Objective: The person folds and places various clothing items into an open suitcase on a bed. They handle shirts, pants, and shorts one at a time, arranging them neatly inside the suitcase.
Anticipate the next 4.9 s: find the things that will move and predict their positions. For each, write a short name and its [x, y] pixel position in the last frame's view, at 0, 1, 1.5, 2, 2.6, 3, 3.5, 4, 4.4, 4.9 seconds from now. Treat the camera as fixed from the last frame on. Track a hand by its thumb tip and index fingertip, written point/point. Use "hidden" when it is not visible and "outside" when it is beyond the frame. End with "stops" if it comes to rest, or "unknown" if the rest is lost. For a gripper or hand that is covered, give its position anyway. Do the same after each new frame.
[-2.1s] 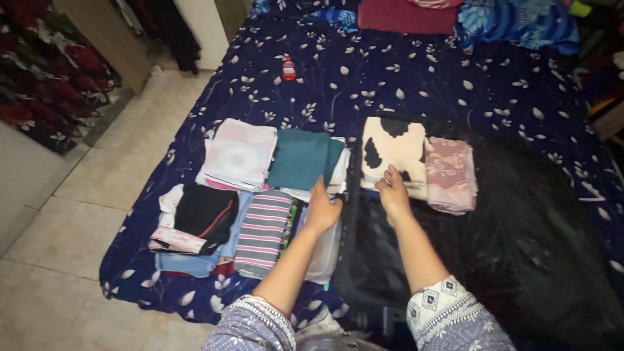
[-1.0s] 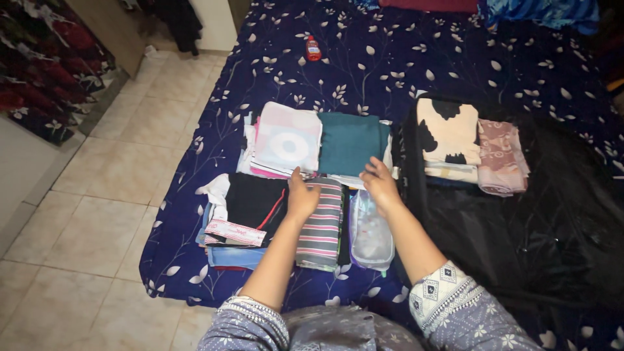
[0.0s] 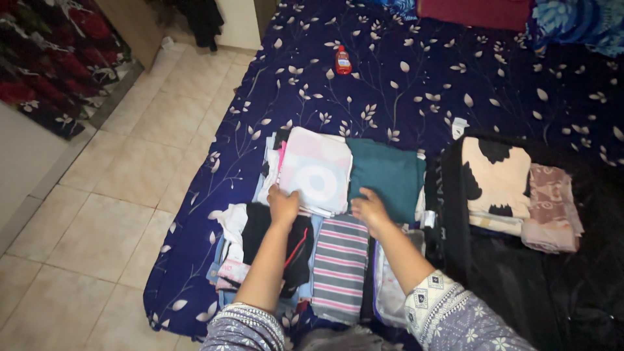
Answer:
pastel folded garment with circle print: [316, 171] [345, 207] [398, 239] [500, 276] [544, 299] [510, 282] [466, 265] [457, 272] [455, 271] [464, 266]
left hand: [295, 193]/[274, 186] [325, 229]/[335, 213] [359, 227]/[362, 203] [457, 260]/[450, 231] [496, 280]/[484, 251] [470, 270]/[458, 243] [439, 258]/[427, 234] [452, 276]/[432, 251] [456, 266]/[432, 244] [458, 269]/[436, 244]
right hand: [353, 201]/[359, 190] [362, 203]/[355, 192] [415, 233]/[410, 201] [515, 272]/[509, 231] [568, 299]/[553, 262] [533, 288]/[522, 257] [479, 280]/[472, 253] [469, 284]/[463, 262] [466, 274]/[467, 262] [474, 265]/[479, 251]

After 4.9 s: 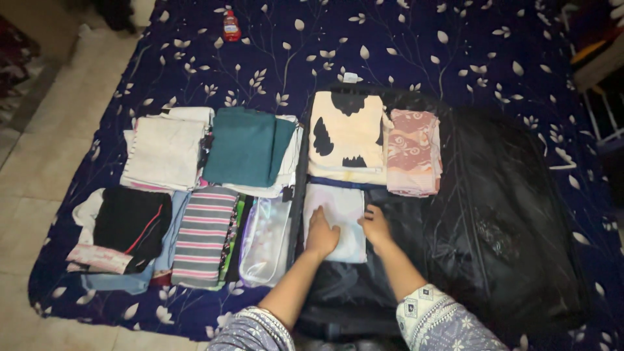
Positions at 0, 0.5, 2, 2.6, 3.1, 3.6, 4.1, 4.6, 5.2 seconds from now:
pastel folded garment with circle print: [336, 222] [335, 237] stops
white folded garment with black patch: [164, 152] [164, 152] [181, 161] [174, 166] [202, 188] [276, 209] [350, 232] [396, 232] [419, 172]
left hand: [336, 227]/[318, 206] [297, 213]/[294, 192] [175, 176]/[168, 182] [172, 188]/[186, 169] [176, 186]/[194, 171] [254, 209]/[264, 188] [326, 230]/[328, 207] [367, 229]/[368, 208] [392, 171]/[391, 157]
right hand: [359, 221]/[369, 206] [339, 190]/[345, 179] [219, 185]/[234, 176] [226, 166]/[217, 168] [240, 183]/[244, 164] [310, 205]/[314, 183] [378, 228]/[377, 204] [418, 226]/[417, 208] [438, 175]/[440, 163]

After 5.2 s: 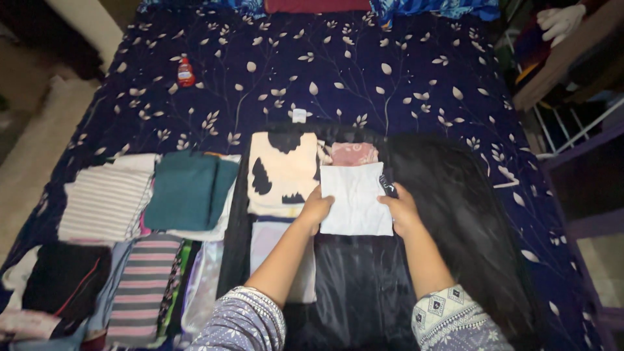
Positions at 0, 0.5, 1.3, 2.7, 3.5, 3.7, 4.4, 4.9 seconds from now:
white folded garment with black patch: [356, 199] [352, 159] [349, 164] stops
black folded garment with red stripe and white trim: [60, 288] [60, 288] [60, 288] [60, 288] [60, 288] [60, 288] [89, 285] [104, 289]
left hand: [333, 199]/[333, 186] [332, 166]/[319, 139] [334, 175]/[335, 148] [223, 257]/[206, 233] [135, 287]/[124, 265] [124, 283]/[113, 262] [58, 288]/[43, 274] [73, 308]/[58, 303]
right hand: [378, 199]/[381, 187] [373, 168]/[390, 142] [363, 183]/[365, 159] [269, 249]/[275, 223] [209, 277]/[219, 255] [193, 276]/[205, 256] [153, 283]/[164, 267] [111, 294]/[131, 279]

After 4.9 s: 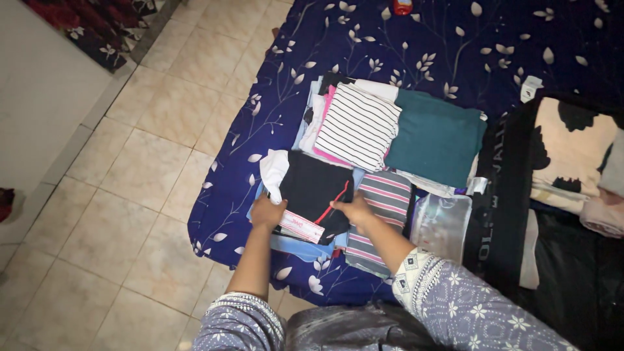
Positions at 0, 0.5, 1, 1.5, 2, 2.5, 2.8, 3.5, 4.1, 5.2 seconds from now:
black folded garment with red stripe and white trim: [309, 194] [311, 197] [314, 186] [363, 199] [536, 239] outside [569, 264] [517, 230] [512, 230] [563, 263]
left hand: [285, 202]/[267, 192] [286, 206]/[270, 197] [296, 190]/[302, 209] [319, 169]/[360, 161] [461, 189]/[502, 193] [529, 216]/[549, 224] [502, 239]/[491, 223] [466, 228]/[481, 193] [466, 236]/[470, 199] [458, 200]/[450, 177]
right hand: [332, 204]/[340, 194] [332, 210]/[345, 199] [336, 193]/[334, 185] [405, 209]/[399, 203] [560, 243]/[556, 208] outside [588, 263]/[589, 236] [513, 243]/[528, 217] [511, 246]/[530, 226] [515, 196]/[516, 183]

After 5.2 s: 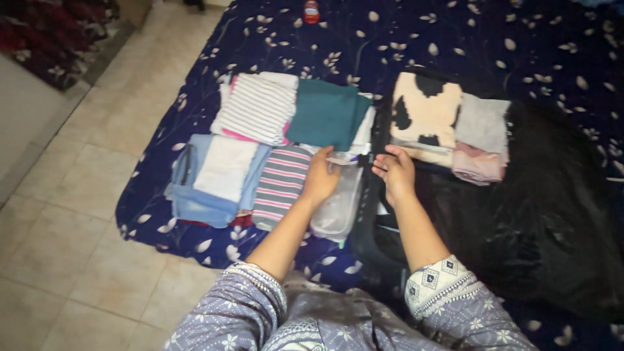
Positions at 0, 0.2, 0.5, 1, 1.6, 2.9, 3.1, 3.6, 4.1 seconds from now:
light blue denim garment with white panel: [218, 178] [218, 178] [218, 178] [218, 178] [217, 177] [213, 166] [227, 158] [339, 191] [429, 196]
left hand: [336, 165]/[329, 146] [283, 170]/[277, 153] [244, 185]/[235, 173] [244, 199]/[231, 191] [238, 200]/[230, 193] [225, 188]/[246, 201] [237, 178]/[269, 195] [295, 172]/[335, 167] [376, 161]/[411, 165]
right hand: [384, 159]/[387, 149] [341, 165]/[342, 157] [299, 178]/[300, 172] [265, 186]/[268, 185] [259, 178]/[264, 172] [248, 174]/[245, 159] [274, 167]/[270, 147] [385, 194]/[380, 189] [502, 170]/[473, 161]

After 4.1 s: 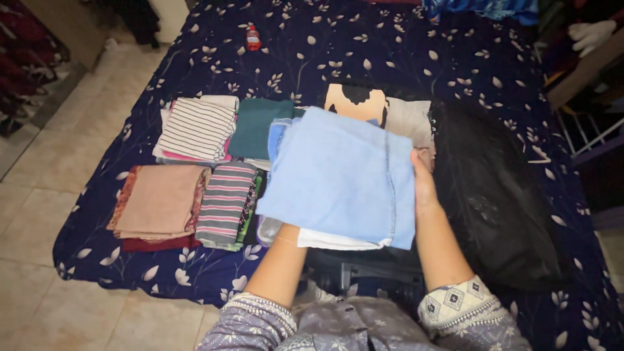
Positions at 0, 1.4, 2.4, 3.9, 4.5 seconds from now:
light blue denim garment with white panel: [339, 178] [357, 194] [352, 206] stops
left hand: [301, 157]/[333, 157] [319, 173]/[325, 170] [326, 192]/[317, 181] [221, 174]/[215, 164] [166, 194]/[165, 185]
right hand: [412, 153]/[392, 150] [400, 190]/[400, 174] [374, 210]/[379, 200] [262, 172]/[260, 167] [221, 204]/[227, 205]

